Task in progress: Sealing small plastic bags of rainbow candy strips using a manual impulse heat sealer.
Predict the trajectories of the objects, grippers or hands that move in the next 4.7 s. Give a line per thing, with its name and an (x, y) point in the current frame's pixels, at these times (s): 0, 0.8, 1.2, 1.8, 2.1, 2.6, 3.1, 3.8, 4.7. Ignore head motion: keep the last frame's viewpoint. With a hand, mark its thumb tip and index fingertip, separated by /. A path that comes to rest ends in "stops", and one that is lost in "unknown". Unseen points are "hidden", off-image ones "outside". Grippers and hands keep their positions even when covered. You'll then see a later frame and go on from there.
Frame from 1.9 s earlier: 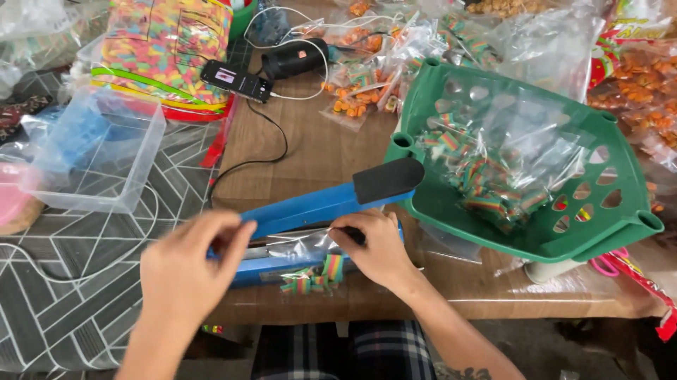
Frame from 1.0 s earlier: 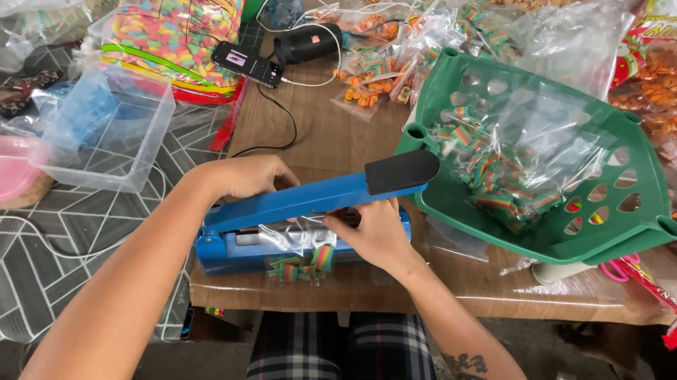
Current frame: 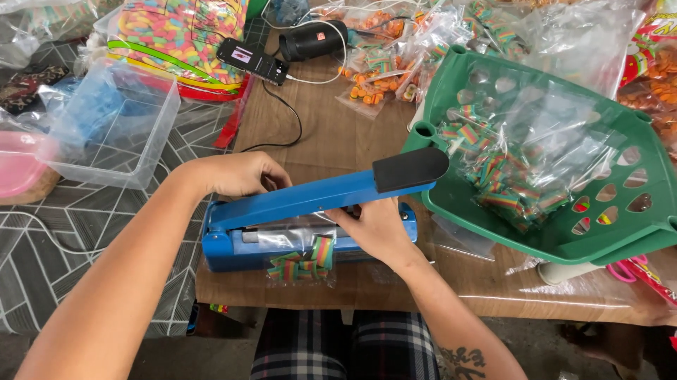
blue impulse heat sealer: (314, 214) (314, 214) (314, 214) (322, 215) (320, 226) (321, 230) (307, 236) stops
left hand: (281, 209)/(296, 200) (274, 213)/(287, 201) (277, 215)/(292, 207) (281, 208)/(291, 209) (281, 207)/(293, 212) (342, 185)/(336, 190) (406, 181)/(398, 185) (438, 182)/(400, 197) (441, 180)/(401, 192)
right hand: (326, 203)/(342, 220) (316, 209)/(343, 221) (321, 213)/(351, 221) (444, 176)/(439, 158) (439, 195)/(416, 184) (436, 202)/(410, 188) (433, 203)/(414, 187) stops

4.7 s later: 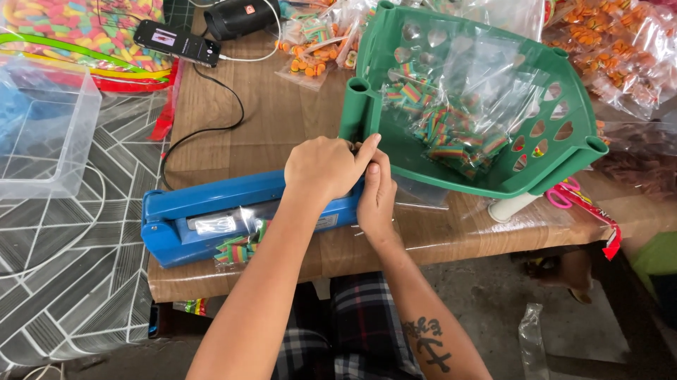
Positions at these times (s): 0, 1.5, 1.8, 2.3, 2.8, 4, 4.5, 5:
blue impulse heat sealer: (256, 214) (255, 216) (258, 216) (257, 219) (255, 220) (256, 205) (257, 196) (257, 196)
left hand: (380, 139)/(349, 160) (381, 144)/(347, 166) (382, 144)/(348, 162) (371, 188)/(364, 170) (291, 369)/(302, 361) (295, 370)/(305, 353) (297, 365)/(306, 352) (299, 372)/(307, 352)
right hand: (380, 162)/(359, 146) (378, 164)/(359, 149) (378, 166)/(361, 150) (375, 176)/(363, 157) (370, 173)/(358, 153) (375, 147)/(359, 128) (282, 226)/(285, 199) (178, 274)/(199, 215)

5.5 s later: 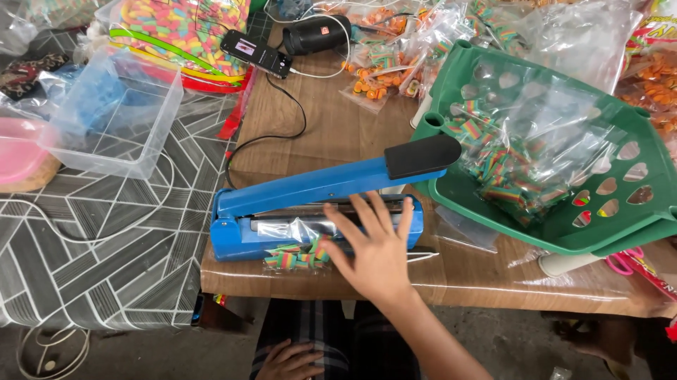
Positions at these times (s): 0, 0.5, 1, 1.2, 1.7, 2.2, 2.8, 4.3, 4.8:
small clear bag of rainbow candy strips: (296, 247) (296, 247) (297, 241) (305, 257) (359, 352) (415, 371) hidden hidden hidden
small clear bag of rainbow candy strips: hidden hidden hidden hidden hidden hidden hidden (381, 281) (329, 243)
left hand: outside/(327, 365) (319, 379)/(328, 365) (318, 375)/(327, 365) (327, 354)/(340, 348) (361, 347)/(320, 365) (284, 334)/(271, 344) (297, 336)/(301, 330) (354, 277)/(361, 264) (317, 232)/(296, 235)
right hand: (319, 239)/(326, 210) (333, 209)/(335, 204) (326, 224)/(322, 225) (334, 239)/(328, 238) (358, 353)/(356, 312) outside/(428, 379) (512, 149)/(500, 120) (428, 268)/(420, 259) (339, 224)/(343, 229)

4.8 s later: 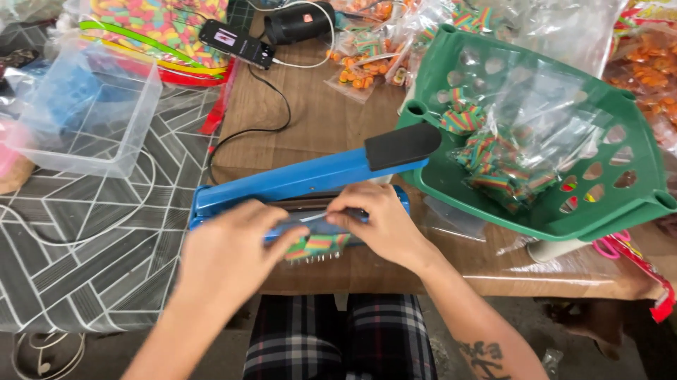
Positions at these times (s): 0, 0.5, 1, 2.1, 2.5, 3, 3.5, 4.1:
blue impulse heat sealer: (305, 197) (305, 197) (305, 197) (305, 197) (305, 197) (305, 197) (300, 202) (303, 211)
small clear bag of rainbow candy strips: (315, 237) (313, 233) (311, 232) (290, 233) (289, 236) stops
left hand: (302, 227)/(281, 231) (297, 175)/(307, 174) (294, 187)/(300, 184) (268, 188)/(280, 180) (265, 192)/(279, 183) (262, 193)/(279, 186) (260, 191)/(274, 186) (275, 190)/(285, 185)
right hand: (325, 217)/(330, 223) (318, 191)/(322, 198) (320, 191)/(336, 199) (316, 187)/(338, 199) (314, 188)/(337, 201) (314, 193)/(333, 195) (441, 148)/(430, 141) (428, 175)/(402, 166)

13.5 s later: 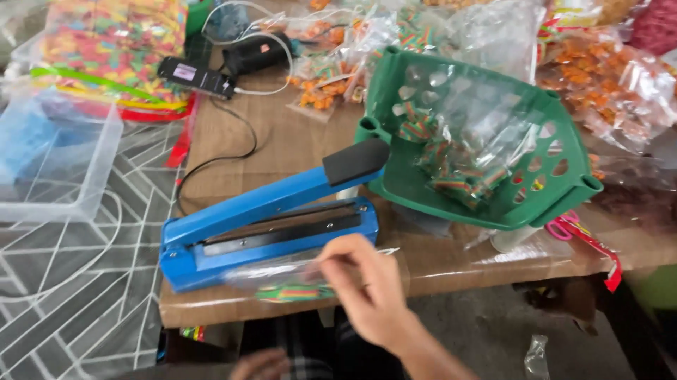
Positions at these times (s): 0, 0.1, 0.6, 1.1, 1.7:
small clear bag of rainbow candy strips: (288, 283) (301, 297) (337, 359) outside hidden
right hand: (327, 263)/(322, 264) (336, 272)/(333, 279) (314, 379)/(311, 325) outside (528, 110)/(518, 106)

